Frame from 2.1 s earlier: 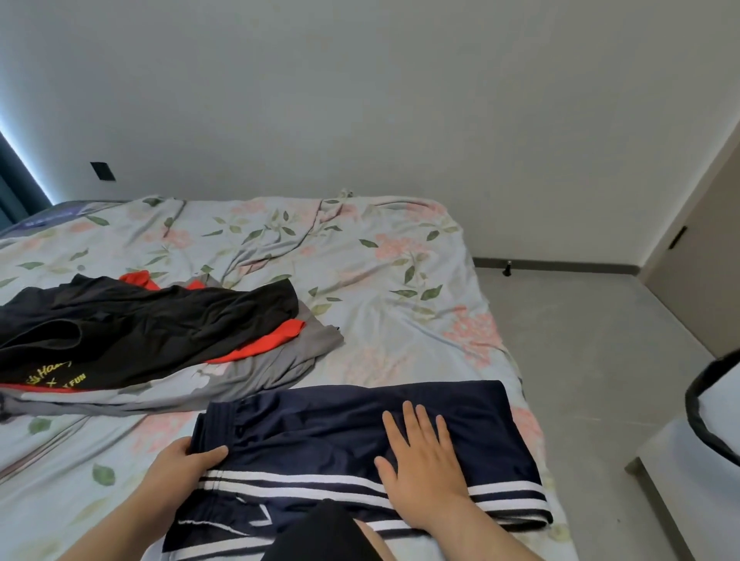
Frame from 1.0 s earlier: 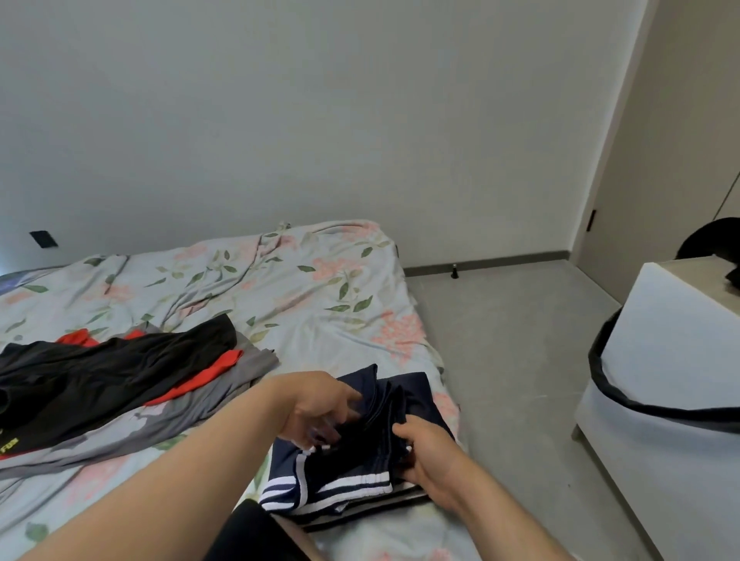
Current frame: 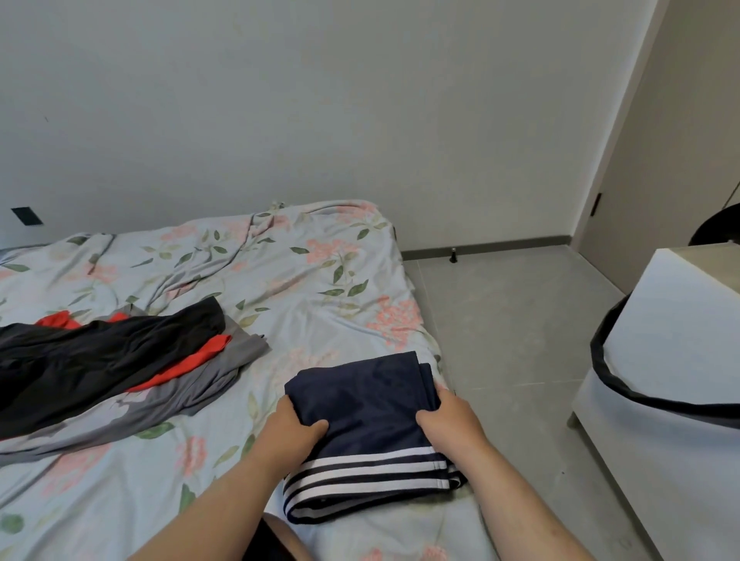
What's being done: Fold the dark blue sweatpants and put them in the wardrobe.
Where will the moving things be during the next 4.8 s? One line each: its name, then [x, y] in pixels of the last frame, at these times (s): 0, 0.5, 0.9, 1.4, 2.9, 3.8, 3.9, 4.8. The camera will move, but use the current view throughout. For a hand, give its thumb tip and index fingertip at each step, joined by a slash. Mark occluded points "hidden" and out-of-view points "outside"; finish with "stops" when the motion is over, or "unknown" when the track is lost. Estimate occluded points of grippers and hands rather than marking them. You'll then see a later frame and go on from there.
dark blue sweatpants with white stripes: [368, 430] [363, 432] [364, 434] [364, 424] [557, 83] outside outside outside
left hand: [324, 421]/[304, 405] [312, 412]/[316, 430] [325, 420]/[312, 426] [321, 406]/[311, 392] [510, 55]/[485, 105] outside outside outside
right hand: [423, 415]/[416, 386] [403, 401]/[409, 389] [400, 397]/[413, 379] [407, 400]/[414, 376] [601, 58]/[589, 64] outside outside outside

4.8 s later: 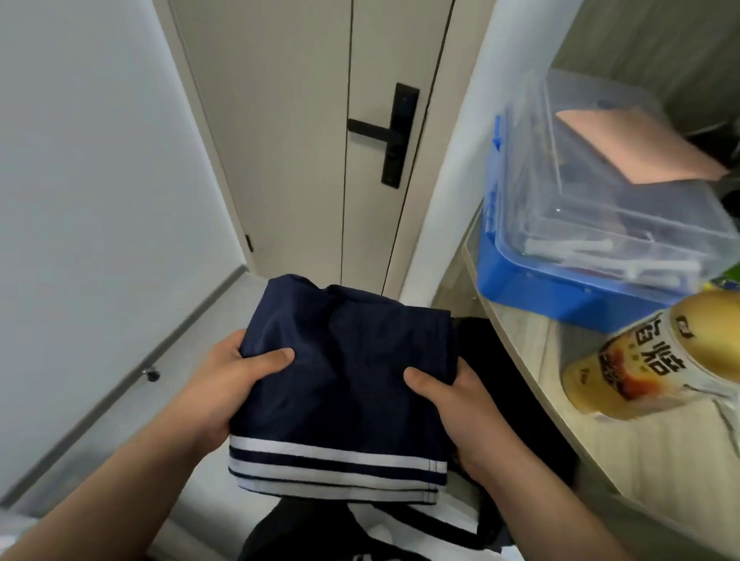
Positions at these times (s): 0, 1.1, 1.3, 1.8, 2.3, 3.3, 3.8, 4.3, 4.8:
dark blue sweatpants with white stripes: [343, 390] outside outside hidden hidden hidden hidden hidden hidden
left hand: [299, 358]/[292, 335] outside outside unknown
right hand: [402, 369]/[410, 344] outside unknown

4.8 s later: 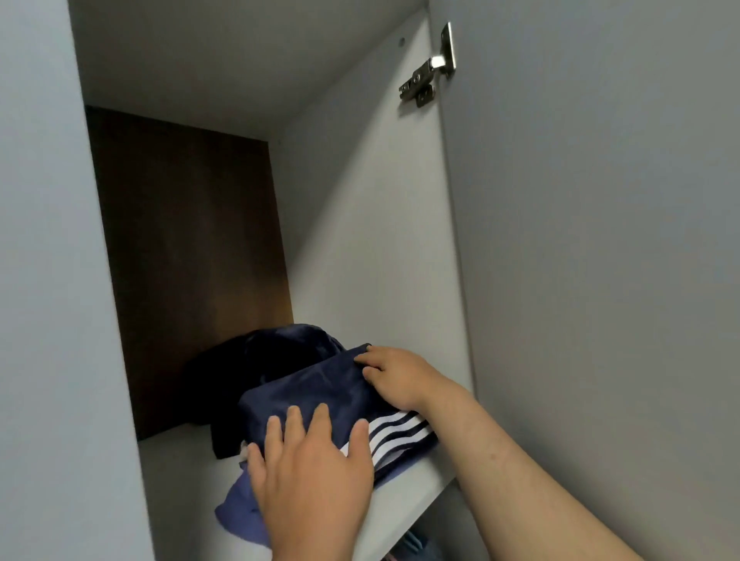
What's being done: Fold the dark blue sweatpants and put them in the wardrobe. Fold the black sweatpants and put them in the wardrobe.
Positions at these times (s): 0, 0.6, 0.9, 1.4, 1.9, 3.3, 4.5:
dark blue sweatpants with white stripes: [330, 403] [338, 422] [341, 424] [333, 434] [333, 434] hidden hidden
left hand: [361, 412]/[320, 386] [358, 439]/[312, 398] [393, 560]/[356, 542] outside outside unknown
right hand: [364, 366]/[352, 356] [395, 383]/[382, 376] [442, 471]/[442, 421] outside outside unknown

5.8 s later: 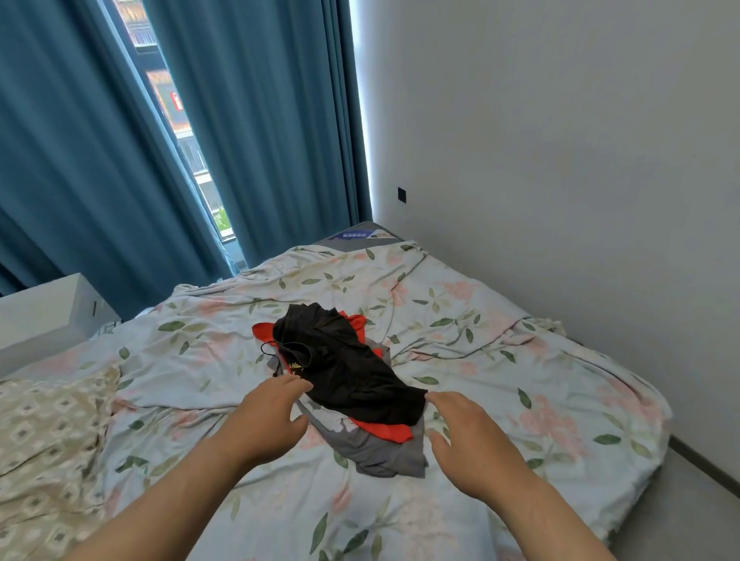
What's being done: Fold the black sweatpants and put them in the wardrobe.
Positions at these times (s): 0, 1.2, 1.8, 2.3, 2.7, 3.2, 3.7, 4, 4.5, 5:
black sweatpants with yellow print: [341, 368] [333, 381] [357, 511] [381, 539] [376, 542] outside outside outside outside outside
left hand: [310, 410]/[313, 377] [323, 414]/[332, 396] [326, 467]/[334, 439] [332, 493]/[336, 497] [324, 491]/[334, 483] [338, 494]/[355, 463] [334, 470]/[346, 467] [346, 457]/[341, 445] [352, 404]/[337, 402] [355, 383]/[369, 376]
right hand: [430, 425]/[423, 386] [362, 436]/[358, 443] outside [362, 526]/[392, 496] outside outside outside outside outside outside

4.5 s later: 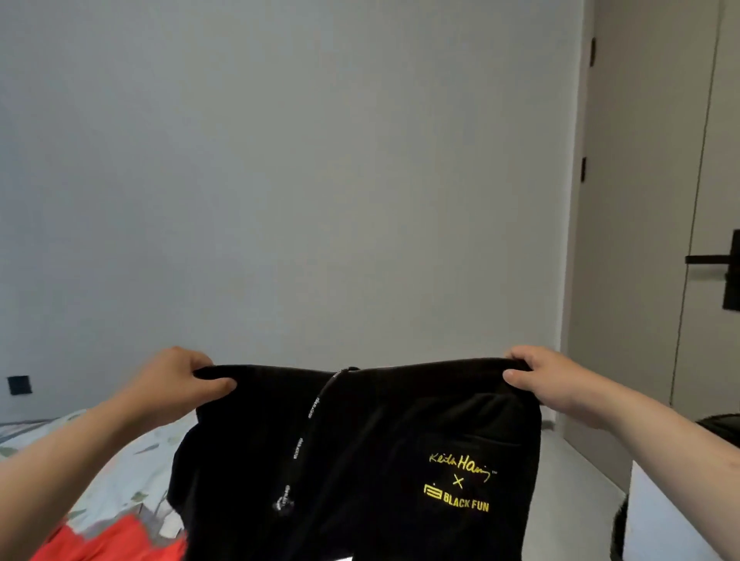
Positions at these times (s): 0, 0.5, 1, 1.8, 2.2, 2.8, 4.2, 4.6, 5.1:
black sweatpants with yellow print: [364, 463] [370, 403] [400, 337] [413, 351] [417, 353] [380, 474] outside outside outside
left hand: [229, 386]/[207, 399] [259, 286]/[260, 291] [391, 198]/[399, 216] [334, 261]/[309, 261] [353, 313]/[360, 310] [349, 409]/[345, 394] [315, 483]/[309, 491] [313, 555]/[301, 556] outside
right hand: [507, 376]/[503, 384] [494, 298]/[487, 303] [412, 205]/[391, 221] [431, 249]/[416, 233] [450, 226]/[439, 223] [417, 438]/[412, 430] [385, 496]/[379, 507] outside outside

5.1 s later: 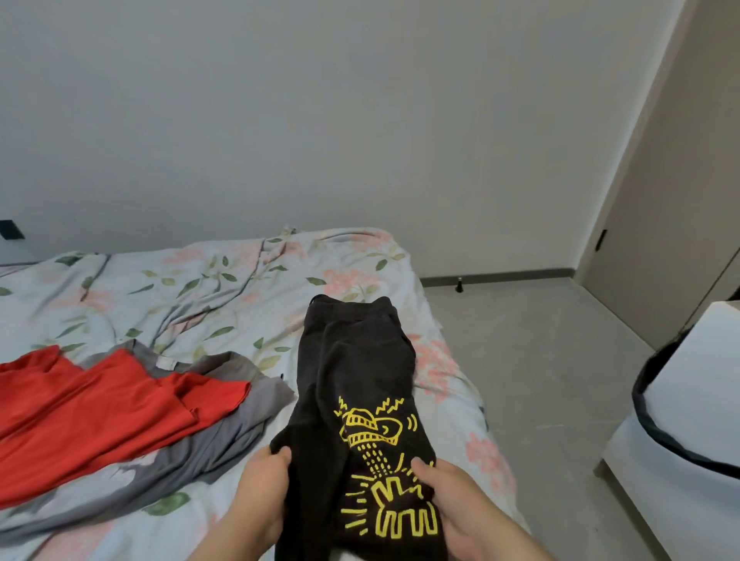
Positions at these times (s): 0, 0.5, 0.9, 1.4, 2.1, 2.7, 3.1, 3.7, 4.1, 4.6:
black sweatpants with yellow print: [356, 428] [359, 436] [339, 421] [334, 425] [343, 448] [336, 439] [343, 451] [335, 445] [341, 441] [344, 459]
left hand: [288, 453]/[304, 449] [326, 519]/[313, 516] [238, 377]/[236, 367] [300, 464]/[292, 484] [290, 519]/[296, 514] [265, 507]/[275, 510] outside/[240, 555] [266, 412]/[253, 381] [263, 404]/[265, 406] [268, 415]/[253, 466]
right hand: [404, 465]/[398, 474] [402, 506]/[403, 481] [402, 387]/[382, 381] [363, 482]/[386, 490] [440, 513]/[442, 528] [447, 478]/[439, 484] [469, 543]/[466, 555] [373, 404]/[377, 378] [372, 382]/[365, 380] [450, 545]/[455, 550]

